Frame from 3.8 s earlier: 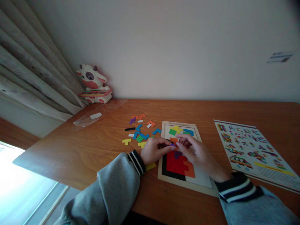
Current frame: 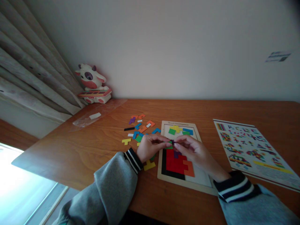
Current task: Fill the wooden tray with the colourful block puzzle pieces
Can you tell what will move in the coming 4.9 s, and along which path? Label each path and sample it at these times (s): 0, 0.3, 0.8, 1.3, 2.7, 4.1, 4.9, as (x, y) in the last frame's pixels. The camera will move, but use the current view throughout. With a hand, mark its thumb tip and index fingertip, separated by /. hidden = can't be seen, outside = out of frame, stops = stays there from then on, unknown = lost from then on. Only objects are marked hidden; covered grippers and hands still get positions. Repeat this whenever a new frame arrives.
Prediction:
purple L-shaped puzzle piece: (174, 142) (174, 143) (175, 144) (175, 146) (182, 147) (189, 153) (185, 155)
green square puzzle piece: (170, 145) (169, 146) (170, 144) (172, 148) (177, 147) stops
left hand: (171, 146)/(169, 143) (172, 147)/(171, 144) (171, 144)/(169, 140) (172, 148)/(169, 145) (173, 150)/(171, 146) (173, 147)/(172, 147) (172, 150)/(172, 150)
right hand: (176, 146)/(175, 144) (174, 149)/(176, 148) (176, 145)/(174, 141) (174, 150)/(172, 146) (178, 144)/(177, 144) (186, 149)/(183, 148) (183, 150)/(182, 150)

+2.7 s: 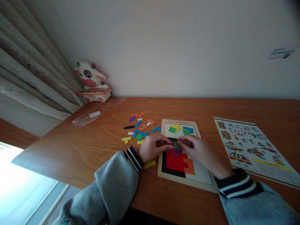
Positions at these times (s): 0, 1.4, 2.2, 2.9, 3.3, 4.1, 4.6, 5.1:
purple L-shaped puzzle piece: (182, 145) (189, 151) (186, 153) stops
black straight puzzle piece: (129, 127) (129, 127) (129, 127) (129, 127) (129, 127) (130, 126) (160, 133) (164, 136)
left hand: (173, 148)/(171, 144) (173, 146)/(172, 146) (172, 149)/(172, 148) (167, 144)/(170, 142) (131, 128)/(134, 124) (130, 128)/(133, 124) (157, 135)/(160, 133) (160, 137)/(163, 135)
right hand: (178, 142)/(177, 142) (187, 147)/(183, 146) (183, 149)/(182, 149) (188, 138)/(185, 138) (188, 138)/(185, 138) (189, 136)/(187, 135) (185, 140)/(182, 138) (183, 140)/(181, 144)

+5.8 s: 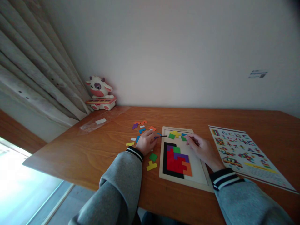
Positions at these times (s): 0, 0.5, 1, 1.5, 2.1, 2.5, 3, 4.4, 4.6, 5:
black straight puzzle piece: (162, 136) (166, 136) (179, 142) (200, 171) (197, 176) (197, 178) (196, 180) stops
left hand: (158, 138)/(160, 137) (159, 139)/(161, 138) (170, 151)/(176, 148) (182, 166)/(191, 162) (180, 168)/(189, 169) (183, 171)/(188, 171) (177, 166)/(185, 164) (148, 141)/(149, 139) (148, 143)/(149, 135) (153, 146)/(152, 139)
right hand: (187, 138)/(185, 138) (191, 136)/(189, 138) (185, 144)/(182, 146) (200, 173)/(199, 177) (193, 178)/(195, 178) (194, 181)/(196, 178) (193, 162)/(194, 167) (201, 157)/(198, 154) (201, 155)/(197, 152) (198, 154)/(195, 151)

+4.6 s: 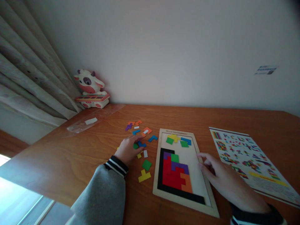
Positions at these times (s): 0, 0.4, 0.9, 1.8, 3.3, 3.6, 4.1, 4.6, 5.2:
blue L-shaped puzzle piece: (141, 144) (145, 148) (173, 168) (193, 182) (195, 188) stops
blue L-shaped puzzle piece: (153, 138) (153, 138) (153, 138) (153, 138) (153, 138) (154, 143) (154, 142) (152, 144) (158, 145)
left hand: (142, 147)/(144, 138) (147, 151)/(146, 143) (179, 175)/(176, 165) (158, 160)/(165, 156) (148, 143)/(152, 137) (150, 145)/(152, 139) (150, 145)/(153, 143) (148, 147)/(149, 141) (158, 149)/(157, 145)
right hand: (201, 164)/(196, 159) (198, 162)/(194, 157) (179, 172)/(175, 169) (194, 181)/(196, 186) (193, 163)/(191, 166) (195, 163)/(193, 165) (195, 164)/(192, 166) (194, 163)/(191, 165) (191, 164)/(187, 162)

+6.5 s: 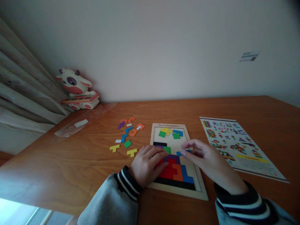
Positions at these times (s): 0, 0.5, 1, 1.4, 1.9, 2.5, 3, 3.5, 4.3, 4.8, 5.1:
blue L-shaped puzzle piece: (182, 153) (171, 155) (183, 155) (180, 156) (179, 160) stops
blue L-shaped puzzle piece: (124, 137) (124, 137) (124, 137) (124, 137) (124, 137) (123, 136) (124, 141) (123, 139) (160, 163) (164, 159) (177, 134)
left hand: (167, 163)/(168, 155) (165, 160)/(168, 158) (167, 164)/(169, 159) (166, 165)/(169, 160) (166, 163)/(168, 158) (126, 137)/(127, 133) (126, 136)/(125, 131) (128, 142)/(125, 135) (165, 164)/(167, 162) (162, 159)/(168, 162) (159, 147)/(160, 137)
right hand: (181, 151)/(183, 149) (171, 159)/(170, 153) (184, 151)/(179, 151) (181, 155)/(176, 152) (181, 153)/(177, 151) (185, 149)/(181, 148) (187, 149)/(183, 147) (187, 148)/(183, 147) (166, 157)/(161, 153) (164, 162)/(163, 153) (175, 137)/(171, 131)

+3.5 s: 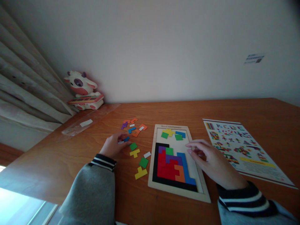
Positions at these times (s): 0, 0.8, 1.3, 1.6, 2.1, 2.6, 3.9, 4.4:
blue L-shaped puzzle piece: (126, 139) (163, 163) (166, 159) (179, 135) (175, 144) (173, 148) stops
left hand: (131, 142)/(128, 135) (168, 164)/(169, 163) (165, 159)/(170, 162) (162, 148)/(163, 138) (162, 152)/(163, 144) (162, 151)/(165, 148) (164, 153)/(167, 150) (164, 154)/(166, 151)
right hand: (189, 150)/(186, 148) (168, 158)/(163, 154) (167, 162)/(166, 154) (178, 138)/(174, 132) (176, 143)/(174, 140) (174, 148)/(170, 146) (183, 158)/(179, 155) (178, 151)/(173, 146)

